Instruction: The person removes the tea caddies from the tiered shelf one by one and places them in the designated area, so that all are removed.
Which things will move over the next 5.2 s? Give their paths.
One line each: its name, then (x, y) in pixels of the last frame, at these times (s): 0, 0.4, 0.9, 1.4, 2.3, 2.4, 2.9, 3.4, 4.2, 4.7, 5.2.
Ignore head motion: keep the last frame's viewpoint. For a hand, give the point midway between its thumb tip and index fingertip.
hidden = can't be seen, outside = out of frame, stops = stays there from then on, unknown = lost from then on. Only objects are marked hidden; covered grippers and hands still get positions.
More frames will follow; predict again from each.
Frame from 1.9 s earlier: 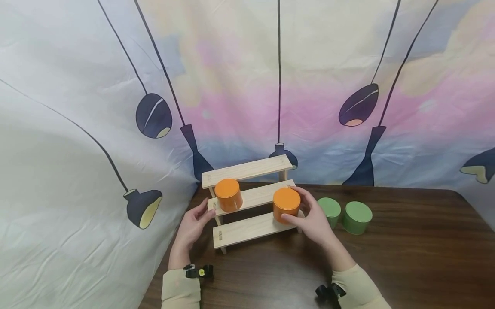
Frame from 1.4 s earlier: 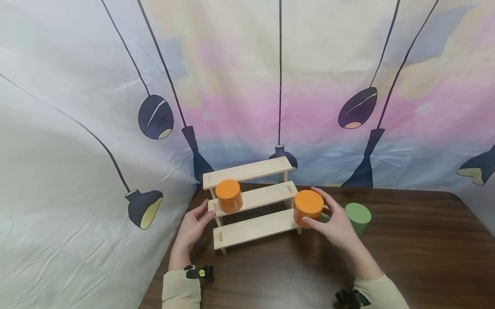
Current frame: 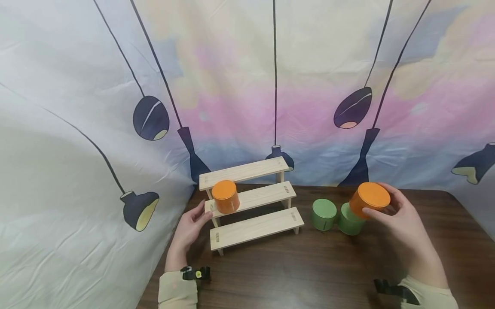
orange tea caddy: (370, 201) (384, 200) (389, 203) (391, 207) (388, 215) (387, 216) (384, 220) stops
right hand: (367, 195) (381, 194) (385, 197) (388, 201) (386, 210) (386, 210) (382, 215) stops

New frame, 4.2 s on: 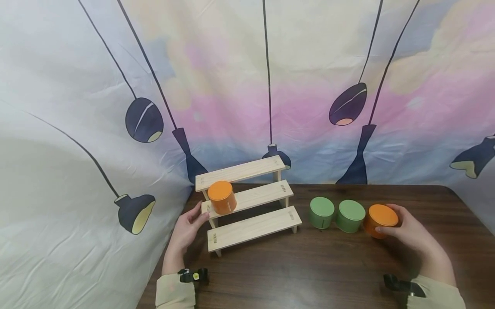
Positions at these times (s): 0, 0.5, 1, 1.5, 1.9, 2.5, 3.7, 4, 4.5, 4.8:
right hand: (379, 216) (378, 215) (379, 214) (385, 206) (379, 192) (296, 200) (221, 194) (216, 192) stops

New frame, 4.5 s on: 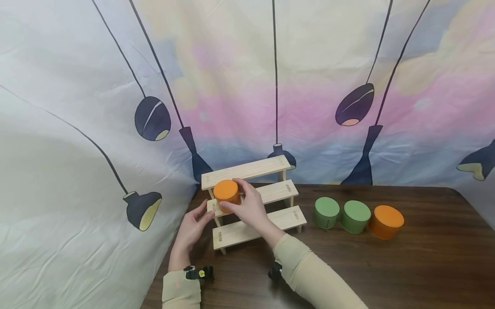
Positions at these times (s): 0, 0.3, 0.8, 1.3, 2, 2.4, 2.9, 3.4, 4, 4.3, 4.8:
orange tea caddy: (227, 196) (228, 196) (238, 199) (281, 203) (341, 202) (358, 201) (378, 200) (408, 203) (428, 209) (426, 214) (421, 223)
right hand: (220, 191) (221, 191) (232, 195) (277, 198) (339, 198) (357, 195) (377, 194) (411, 195) (430, 203) (430, 209) (424, 215)

